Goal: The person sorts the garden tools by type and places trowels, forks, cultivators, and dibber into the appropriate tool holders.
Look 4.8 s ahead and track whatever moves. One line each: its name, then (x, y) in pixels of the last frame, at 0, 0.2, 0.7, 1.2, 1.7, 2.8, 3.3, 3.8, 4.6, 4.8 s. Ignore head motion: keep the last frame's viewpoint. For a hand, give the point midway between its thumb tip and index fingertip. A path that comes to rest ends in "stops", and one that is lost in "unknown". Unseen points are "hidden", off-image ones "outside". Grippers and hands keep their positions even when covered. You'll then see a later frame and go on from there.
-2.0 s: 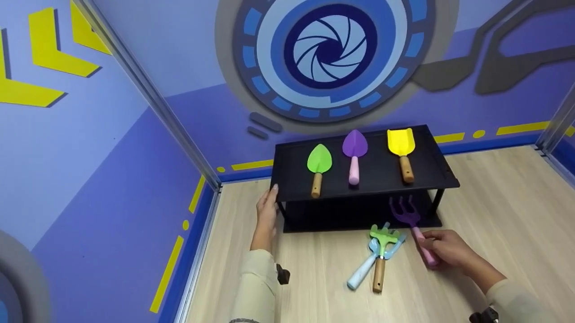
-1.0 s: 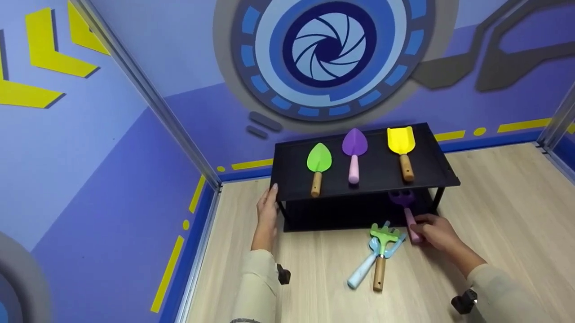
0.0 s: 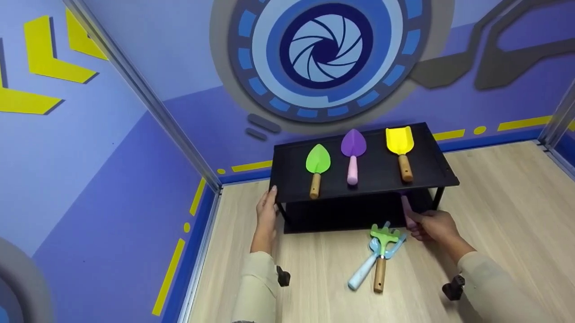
right hand: (411, 222) (409, 223) (410, 221) (410, 221) (410, 220) (416, 220) (415, 254) (397, 272) (388, 266) (386, 266)

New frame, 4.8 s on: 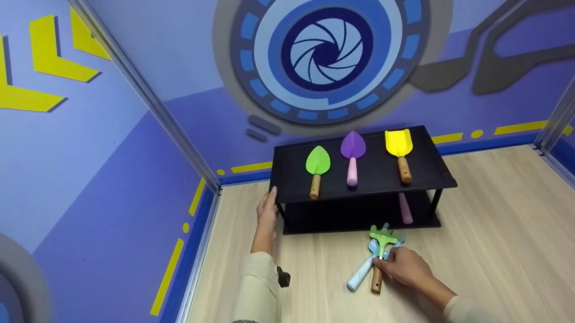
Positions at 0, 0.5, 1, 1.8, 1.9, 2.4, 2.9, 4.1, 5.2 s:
green rake with wooden handle: (380, 258) (383, 259) (385, 250) (381, 239) (382, 238) (379, 232) (381, 230) (365, 235) (361, 236)
right hand: (384, 267) (388, 267) (385, 256) (384, 248) (384, 247) (383, 242) (381, 242) (367, 247) (364, 248)

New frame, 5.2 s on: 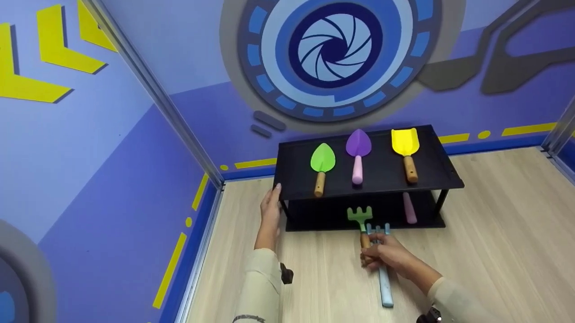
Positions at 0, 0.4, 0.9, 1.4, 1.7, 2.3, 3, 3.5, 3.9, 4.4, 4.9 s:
green rake with wooden handle: (364, 234) (364, 234) (364, 234) (364, 233) (364, 233) (364, 233) (363, 232) (361, 226) (360, 222) (366, 217) (366, 212)
right hand: (367, 246) (368, 246) (369, 246) (369, 245) (368, 245) (368, 245) (366, 244) (365, 239) (363, 240) (368, 236) (365, 232)

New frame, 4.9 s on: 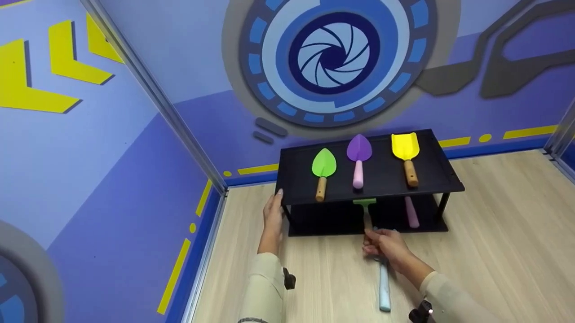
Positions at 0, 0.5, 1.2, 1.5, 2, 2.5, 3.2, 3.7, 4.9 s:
right hand: (367, 236) (367, 238) (367, 238) (367, 237) (367, 235) (365, 233) (366, 234) (384, 240) (387, 253)

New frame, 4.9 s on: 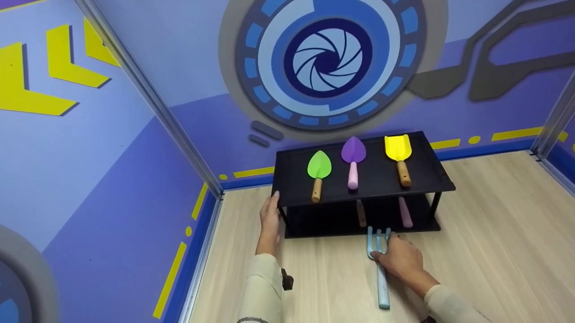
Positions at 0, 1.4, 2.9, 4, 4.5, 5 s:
light blue garden fork: (380, 267) (384, 267) (381, 257) (386, 252) (382, 249) (379, 254)

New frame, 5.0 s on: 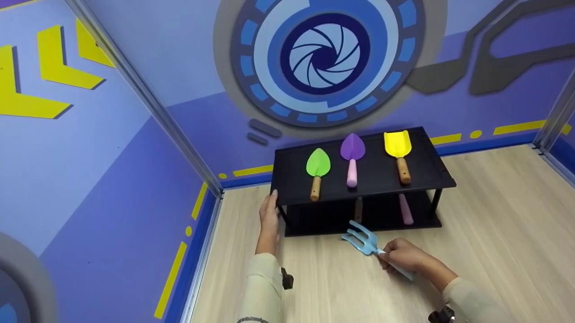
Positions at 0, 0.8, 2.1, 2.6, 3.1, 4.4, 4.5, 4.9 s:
light blue garden fork: (379, 252) (378, 251) (372, 250) (367, 243) (349, 242) (328, 229) (327, 229) (323, 227)
right hand: (384, 262) (382, 261) (374, 259) (369, 251) (351, 250) (330, 234) (329, 236) (324, 240)

